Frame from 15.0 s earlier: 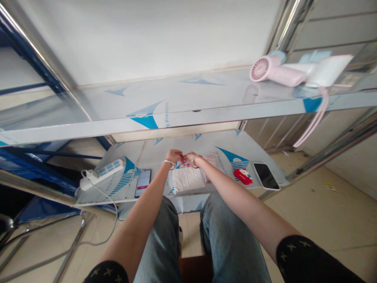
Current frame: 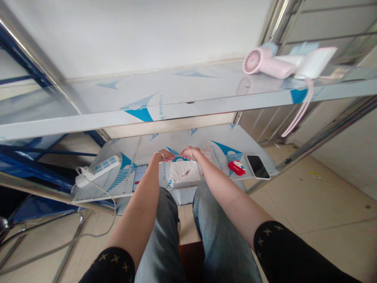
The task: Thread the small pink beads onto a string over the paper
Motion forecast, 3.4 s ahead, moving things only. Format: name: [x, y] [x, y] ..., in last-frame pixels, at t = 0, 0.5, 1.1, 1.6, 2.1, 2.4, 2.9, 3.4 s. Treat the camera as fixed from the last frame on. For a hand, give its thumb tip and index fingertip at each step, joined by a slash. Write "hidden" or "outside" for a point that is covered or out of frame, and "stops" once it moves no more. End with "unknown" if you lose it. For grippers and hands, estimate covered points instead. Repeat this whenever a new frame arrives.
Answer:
thin string with pink beads: [179, 156] [177, 156] [175, 156] [174, 155] [172, 154] [169, 152] [169, 152] [168, 148]
left hand: [176, 157]/[176, 158] [173, 156]/[174, 156] [171, 156]/[173, 157] [172, 155]/[172, 155] [170, 153]/[170, 154] [168, 150]/[169, 152] [167, 152]/[169, 156] unknown
right hand: [180, 157]/[181, 157] [176, 157]/[178, 157] [173, 156]/[174, 156] [171, 155]/[173, 155] [169, 153]/[171, 154] [166, 150]/[167, 153] stops

